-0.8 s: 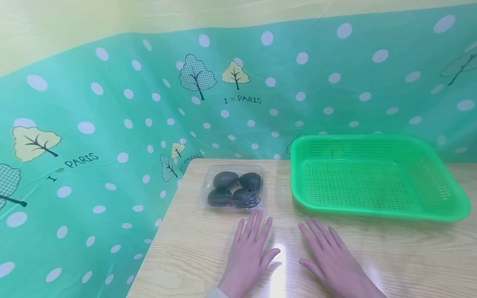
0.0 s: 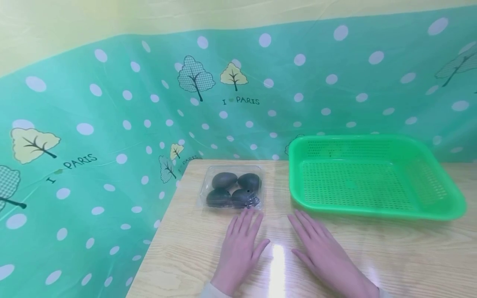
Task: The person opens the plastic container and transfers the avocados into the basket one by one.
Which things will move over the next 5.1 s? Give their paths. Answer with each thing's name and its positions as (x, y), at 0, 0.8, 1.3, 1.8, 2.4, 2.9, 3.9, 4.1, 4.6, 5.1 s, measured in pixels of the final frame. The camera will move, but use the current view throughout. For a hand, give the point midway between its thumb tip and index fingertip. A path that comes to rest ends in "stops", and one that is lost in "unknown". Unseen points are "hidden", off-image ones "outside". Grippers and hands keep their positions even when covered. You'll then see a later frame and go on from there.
left hand: (263, 228) (244, 217) (232, 213) (225, 208) (212, 203) (208, 200) stops
right hand: (290, 234) (279, 220) (269, 215) (263, 208) (257, 201) (253, 201) stops

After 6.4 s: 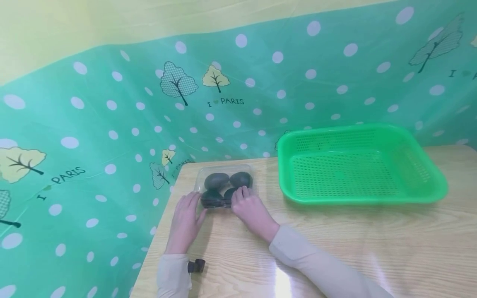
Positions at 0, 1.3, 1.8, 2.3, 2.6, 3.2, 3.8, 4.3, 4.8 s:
left hand: (200, 203) (199, 202) (196, 202) (195, 203) (194, 200) (191, 200) (189, 198) (186, 193) (183, 188)
right hand: (237, 196) (235, 194) (230, 197) (231, 197) (231, 197) (230, 197) (229, 197) (228, 195) (228, 191)

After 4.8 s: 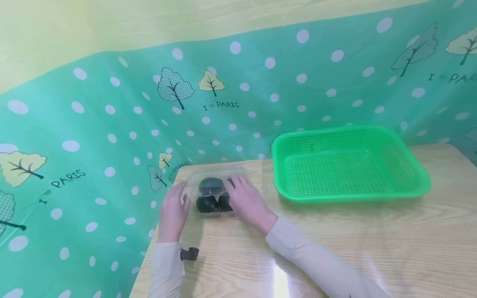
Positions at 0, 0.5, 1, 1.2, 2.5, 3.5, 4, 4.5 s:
clear plastic clamshell container: (219, 189) (219, 188) (218, 187) (218, 187) (218, 187) (219, 182) (220, 178) (219, 178)
left hand: (181, 189) (181, 187) (178, 187) (178, 187) (176, 180) (187, 175) stops
right hand: (225, 191) (227, 184) (228, 180) (229, 179) (227, 177) (231, 160) (233, 162) (232, 167)

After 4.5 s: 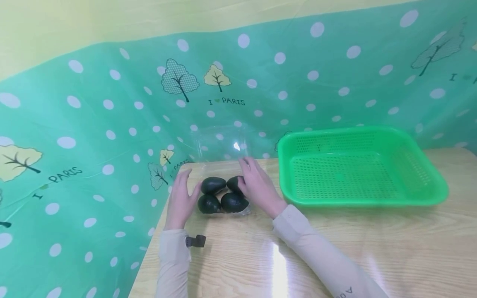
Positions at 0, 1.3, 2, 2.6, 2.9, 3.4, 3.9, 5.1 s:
left hand: (191, 177) (186, 185) (187, 190) stops
right hand: (237, 168) (232, 184) (232, 186) (232, 186) (233, 186) (231, 185) (229, 185) (231, 180)

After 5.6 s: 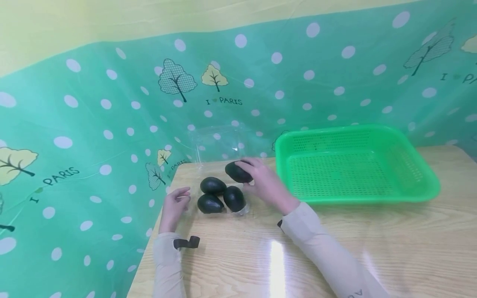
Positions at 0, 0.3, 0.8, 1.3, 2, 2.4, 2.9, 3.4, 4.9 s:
dark green avocado: (239, 171) (246, 168) (258, 164) (272, 163) (290, 166) (297, 170) (300, 177) (301, 182) hidden
right hand: (237, 173) (246, 170) (257, 166) (270, 166) (288, 167) (294, 170) (299, 177) (299, 180) (264, 169)

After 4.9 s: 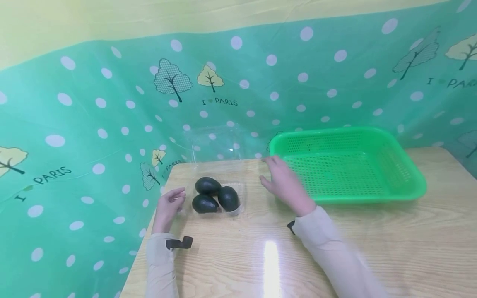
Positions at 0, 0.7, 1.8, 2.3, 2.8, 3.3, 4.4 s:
dark green avocado: (229, 199) (229, 199) (227, 197) (224, 196) (223, 196) (219, 194) (233, 186)
right hand: (259, 169) (233, 187) (219, 197) (216, 198) (215, 199) (214, 195) (226, 186)

